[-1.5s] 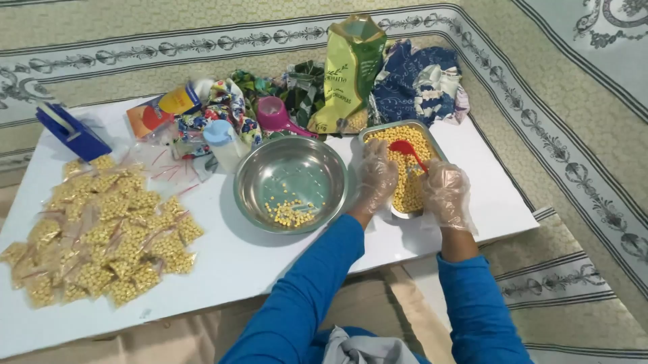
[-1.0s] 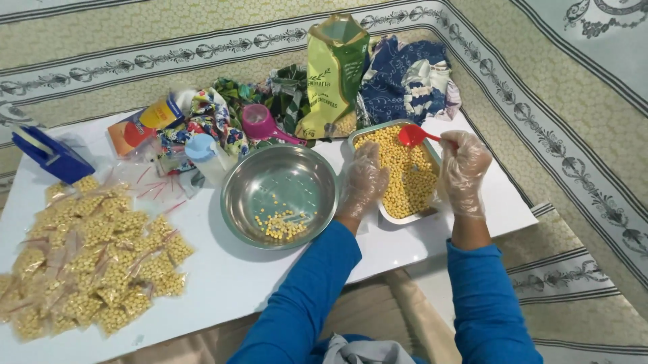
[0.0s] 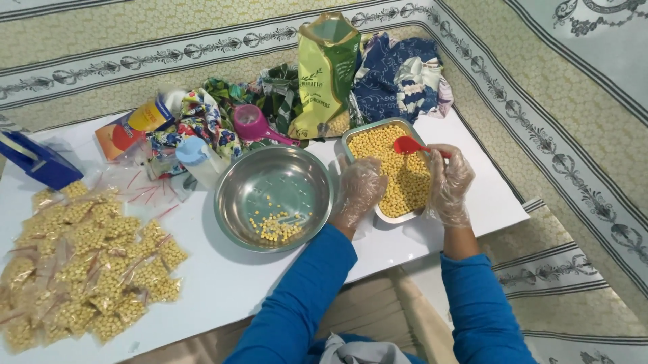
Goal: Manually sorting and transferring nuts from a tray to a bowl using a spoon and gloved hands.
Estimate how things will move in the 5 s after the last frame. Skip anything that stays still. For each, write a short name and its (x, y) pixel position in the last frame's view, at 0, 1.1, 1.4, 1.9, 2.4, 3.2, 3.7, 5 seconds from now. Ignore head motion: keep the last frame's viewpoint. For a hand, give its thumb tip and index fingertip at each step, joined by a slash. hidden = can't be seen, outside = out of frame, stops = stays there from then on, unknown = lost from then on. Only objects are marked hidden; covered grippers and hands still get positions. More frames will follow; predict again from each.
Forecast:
red plastic spoon: (419, 148) (427, 166) (427, 164) (309, 171) (253, 182) (387, 154) (422, 176) (405, 168)
left hand: (395, 182)/(377, 165) (397, 167)/(389, 151) (392, 167)/(389, 152) (271, 188)/(266, 168) (220, 194)/(217, 178) (377, 202)/(367, 176) (397, 205)/(396, 191) (369, 182)/(364, 165)
right hand: (435, 147)/(430, 147) (468, 149)/(465, 145) (468, 143)/(466, 140) (339, 147)/(337, 143) (275, 187)/(270, 183) (410, 153)/(402, 154) (433, 178)/(423, 182) (444, 147)/(440, 148)

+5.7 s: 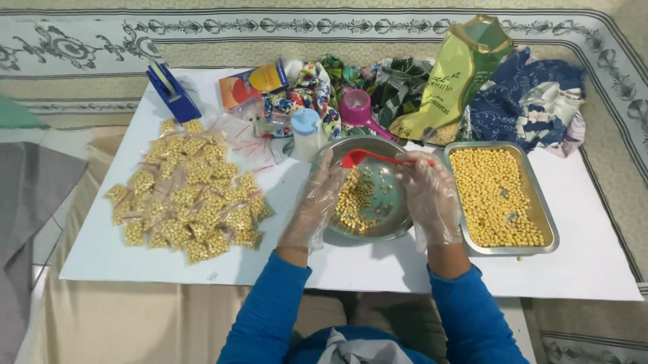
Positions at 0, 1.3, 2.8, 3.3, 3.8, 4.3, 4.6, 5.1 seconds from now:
red plastic spoon: (377, 157) (540, 203) (414, 154) (363, 150) (445, 145) (540, 166) (534, 182) (543, 208)
left hand: (343, 175)/(330, 148) (491, 215)/(492, 197) (376, 157)/(368, 139) (348, 169)/(335, 149) (424, 162)/(397, 133) (484, 206)/(477, 173) (489, 184)/(486, 189) (494, 203)/(499, 190)
right hand: (421, 156)/(413, 152) (577, 217)/(561, 212) (460, 141)/(450, 142) (413, 147)/(402, 144) (499, 148)/(489, 143) (571, 179)/(563, 175) (567, 193)/(555, 189) (593, 202)/(587, 202)

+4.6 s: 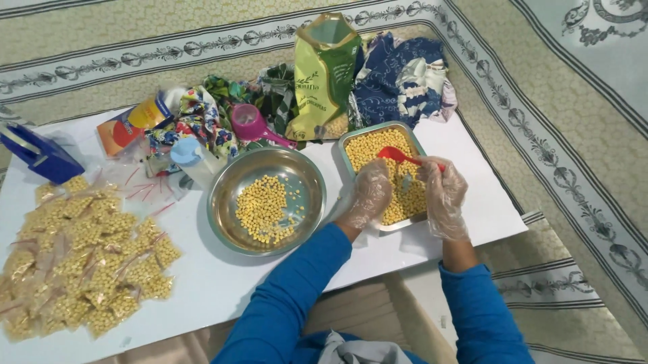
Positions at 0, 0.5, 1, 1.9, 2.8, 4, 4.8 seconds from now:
red plastic spoon: (404, 158) (423, 177) (431, 171) (298, 163) (284, 151) (412, 159) (425, 172)
left hand: (382, 166)/(381, 172) (392, 182)/(393, 168) (404, 168)/(399, 158) (267, 170)/(260, 156) (257, 167)/(246, 151) (380, 159)/(379, 156) (397, 169)/(395, 159)
right hand: (431, 160)/(422, 159) (457, 161)/(453, 162) (471, 156)/(466, 156) (330, 136)/(323, 142) (328, 145)/(319, 149) (445, 147)/(437, 152) (464, 146)/(454, 155)

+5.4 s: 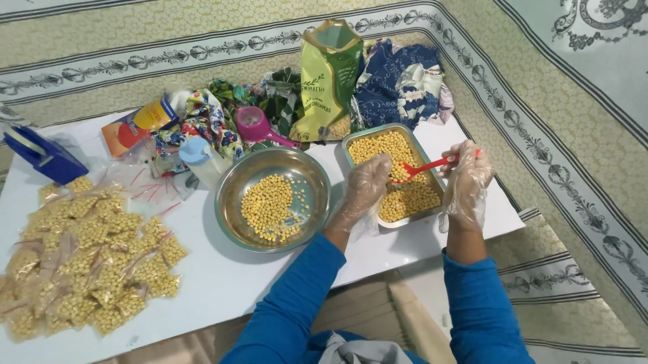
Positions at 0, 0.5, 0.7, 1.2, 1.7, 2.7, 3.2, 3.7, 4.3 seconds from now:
red plastic spoon: (424, 168) (328, 166) (276, 169) (259, 174) (297, 157) (380, 154) (367, 156) (365, 166) (365, 166)
shaker bottle with blue lid: (202, 162) (202, 162) (202, 162) (202, 162) (202, 162) (202, 162) (202, 162) (202, 162) (189, 150)
left hand: (387, 162)/(387, 152) (288, 177)/(286, 164) (229, 184)/(223, 165) (216, 193)/(214, 178) (278, 176)/(255, 154) (382, 171)/(381, 168) (323, 193)/(318, 173) (204, 157)/(144, 136) (204, 147)/(162, 132)
right hand: (467, 142)/(457, 150) (359, 136)/(351, 147) (297, 149)/(292, 157) (295, 159)/(284, 163) (341, 154)/(329, 159) (395, 183)/(390, 173) (352, 171)/(351, 161) (228, 177)/(222, 162) (208, 167)/(202, 159)

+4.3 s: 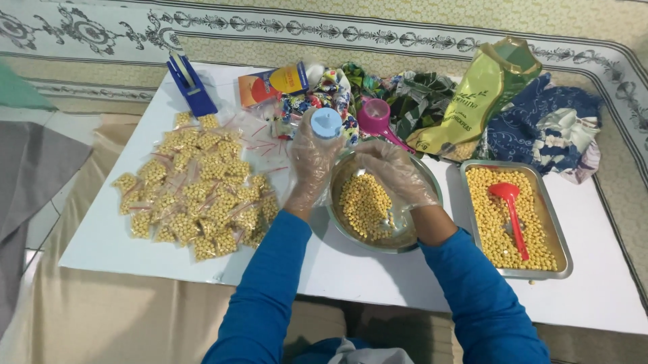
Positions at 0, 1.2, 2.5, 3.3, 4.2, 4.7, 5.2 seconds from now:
shaker bottle with blue lid: (325, 131) (386, 154) (350, 131) stops
small heap of chickpeas: (366, 205) (366, 205) (366, 205) (375, 214) (373, 220) (380, 220) (375, 212)
left hand: (346, 135)/(319, 110) (350, 158)/(359, 135) (354, 142)/(342, 114) (384, 239)/(371, 184) (374, 183)/(378, 189) (385, 220)/(359, 180) (373, 199)/(368, 193)
right hand: (355, 159)/(350, 149) (372, 155)/(400, 118) (369, 107)/(365, 124) (370, 197)/(371, 159) (385, 203)/(376, 191) (374, 208)/(380, 185) (390, 210)/(374, 195)

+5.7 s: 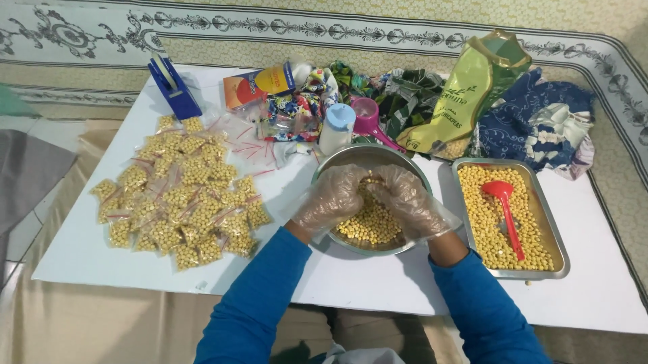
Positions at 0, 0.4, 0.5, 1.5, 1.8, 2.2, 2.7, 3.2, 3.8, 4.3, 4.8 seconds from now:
left hand: (376, 190)/(363, 172) (362, 211)/(366, 204) (364, 194)/(362, 201) (363, 227)/(352, 194) (352, 197)/(360, 199) (363, 184)/(367, 172) (354, 228)/(367, 195) (362, 179)/(365, 174) (363, 176)/(375, 158) (357, 211)/(375, 199) (359, 177)/(369, 164)
right hand: (364, 192)/(366, 175) (373, 228)/(361, 205) (374, 218)/(364, 203) (361, 230)/(361, 191) (373, 190)/(371, 202) (356, 194)/(353, 176) (363, 251)/(372, 195) (378, 193)/(360, 165) (368, 181)/(367, 167) (368, 222)/(350, 199) (363, 177)/(374, 175)

